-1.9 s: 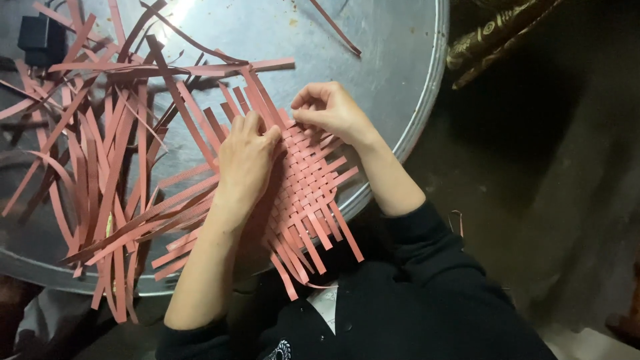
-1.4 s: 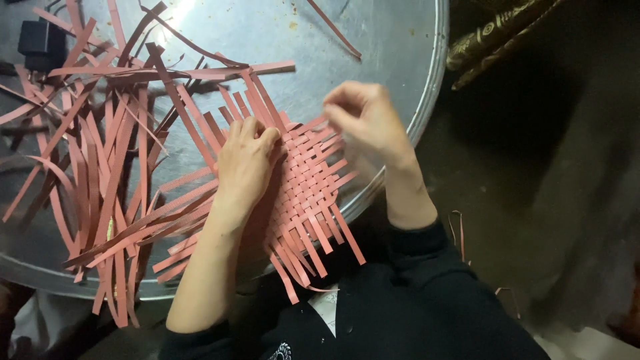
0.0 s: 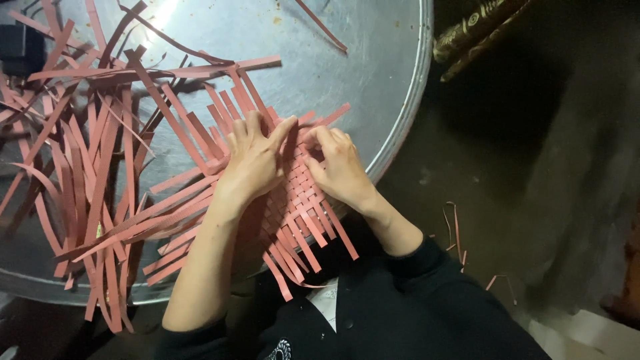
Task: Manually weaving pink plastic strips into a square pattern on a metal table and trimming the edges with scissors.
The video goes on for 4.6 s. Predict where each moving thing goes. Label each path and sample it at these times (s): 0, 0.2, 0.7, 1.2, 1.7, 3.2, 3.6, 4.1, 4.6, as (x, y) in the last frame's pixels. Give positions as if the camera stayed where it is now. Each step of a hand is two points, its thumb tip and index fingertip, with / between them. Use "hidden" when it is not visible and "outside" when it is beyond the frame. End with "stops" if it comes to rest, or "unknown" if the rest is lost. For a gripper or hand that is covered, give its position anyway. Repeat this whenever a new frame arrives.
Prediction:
pink woven strip mat: (277, 176) (277, 176) (274, 177) (276, 177) (275, 176) (262, 179) stops
left hand: (277, 161)/(291, 122) (276, 171)/(292, 121) (287, 152)/(285, 123) (293, 150)/(288, 129) (289, 151)/(286, 124) (247, 136)/(258, 125) (286, 173)/(258, 122) stops
right hand: (306, 162)/(305, 145) (307, 163)/(302, 147) (304, 162)/(309, 135) (302, 160)/(303, 140) (299, 160)/(312, 135) (313, 147)/(330, 128) (306, 146)/(292, 143) (293, 144)/(286, 141) (288, 145)/(287, 140)

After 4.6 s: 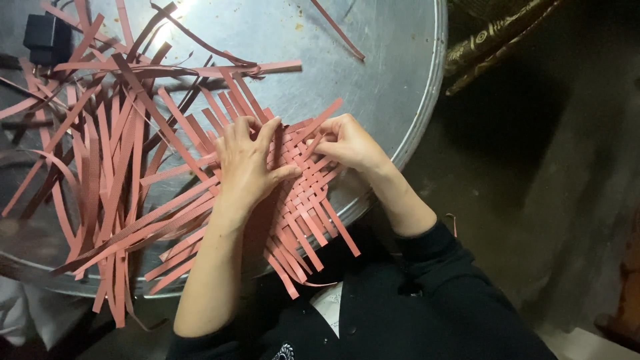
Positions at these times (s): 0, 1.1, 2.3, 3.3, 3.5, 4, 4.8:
right hand: (306, 147)/(304, 142) (301, 140)/(299, 136) (309, 145)/(306, 120) (302, 143)/(298, 139) (304, 150)/(297, 144) stops

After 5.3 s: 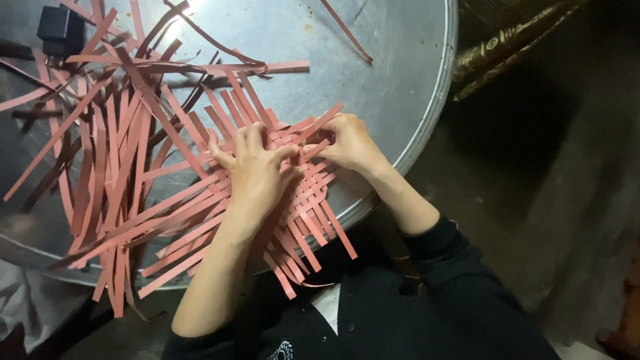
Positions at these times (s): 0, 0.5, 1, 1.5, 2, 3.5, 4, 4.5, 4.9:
left hand: (298, 174)/(293, 163) (289, 168)/(292, 149) (296, 177)/(272, 130) (284, 174)/(269, 126) (281, 174)/(256, 141) (229, 122)/(228, 89) (250, 120)/(250, 123) (239, 103)/(239, 87) (252, 153)/(268, 146)
right hand: (298, 151)/(307, 140) (327, 125)/(317, 118) (291, 144)/(300, 123) (276, 158)/(282, 131) (283, 136)/(283, 127) (254, 132)/(259, 132) (262, 118)/(259, 129) (262, 116)/(261, 127) (261, 127)/(258, 130)

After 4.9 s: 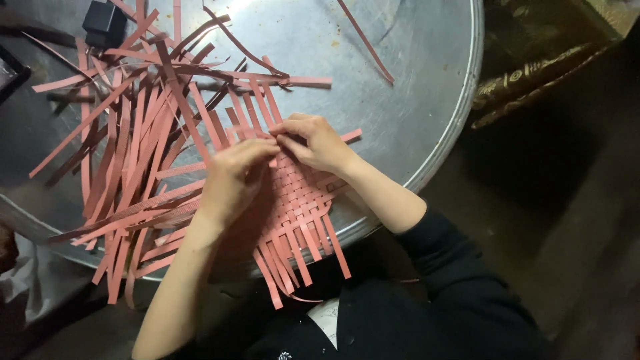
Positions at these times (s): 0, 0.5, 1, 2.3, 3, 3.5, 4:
left hand: (265, 160)/(281, 155) (269, 163)/(253, 142) (280, 166)/(250, 154) (278, 181)/(259, 149) (270, 173)/(261, 152) (239, 115)/(260, 128) (255, 112)/(245, 108)
right hand: (277, 136)/(274, 138) (275, 145)/(280, 139) (276, 160)/(277, 140) (274, 162)/(266, 144) (285, 158)/(263, 141) (262, 151)/(258, 142) (276, 144)/(265, 140)

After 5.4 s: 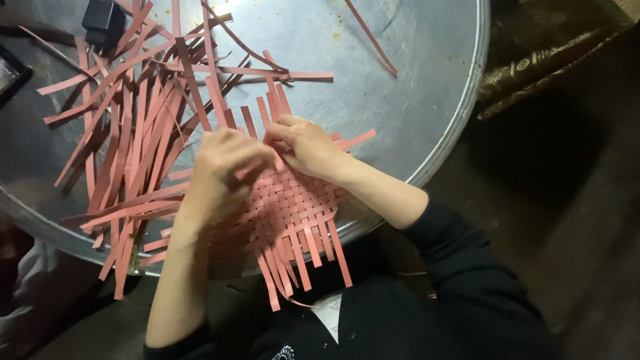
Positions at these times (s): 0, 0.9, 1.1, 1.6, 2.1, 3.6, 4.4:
pink woven strip mat: (282, 190) (279, 192) (280, 194) (283, 191) (290, 189) (307, 185) (308, 169)
left hand: (266, 159)/(277, 166) (259, 174)/(246, 155) (262, 171)/(252, 158) (258, 167)/(252, 163) (211, 182)/(215, 209) (328, 169)/(340, 165) (312, 152)/(328, 124)
right hand: (275, 149)/(267, 146) (276, 164)/(269, 140) (275, 164)/(267, 140) (285, 135)/(274, 123) (311, 95)/(304, 93) (316, 197)/(326, 190) (319, 191)/(339, 152)

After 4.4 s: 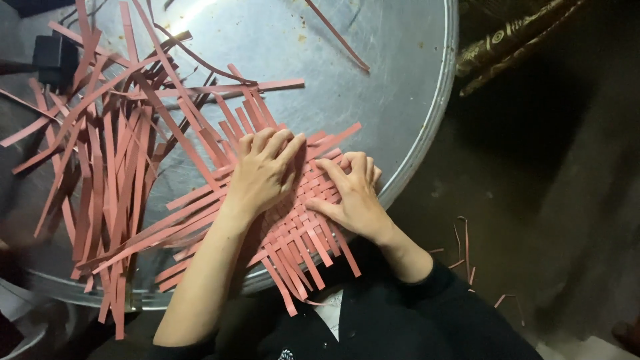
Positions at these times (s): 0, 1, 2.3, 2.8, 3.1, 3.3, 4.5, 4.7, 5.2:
pink woven strip mat: (287, 190) (285, 198) (266, 176) (271, 165) (268, 163) (275, 167) (298, 172) (297, 168) (297, 165)
left hand: (291, 167)/(303, 138) (294, 160)/(299, 138) (243, 249)/(229, 235) (265, 214)/(252, 165) (216, 196)/(218, 147) (245, 220)/(240, 178) (263, 143)/(259, 124) (264, 121)/(259, 110) (265, 120)/(267, 112)
right hand: (303, 207)/(318, 164) (305, 207)/(328, 156) (320, 111)/(310, 95) (318, 94)/(305, 92) (299, 122)/(301, 96) (312, 153)/(302, 123) (340, 138)/(327, 113) (337, 128)/(323, 105) (294, 121)/(286, 115)

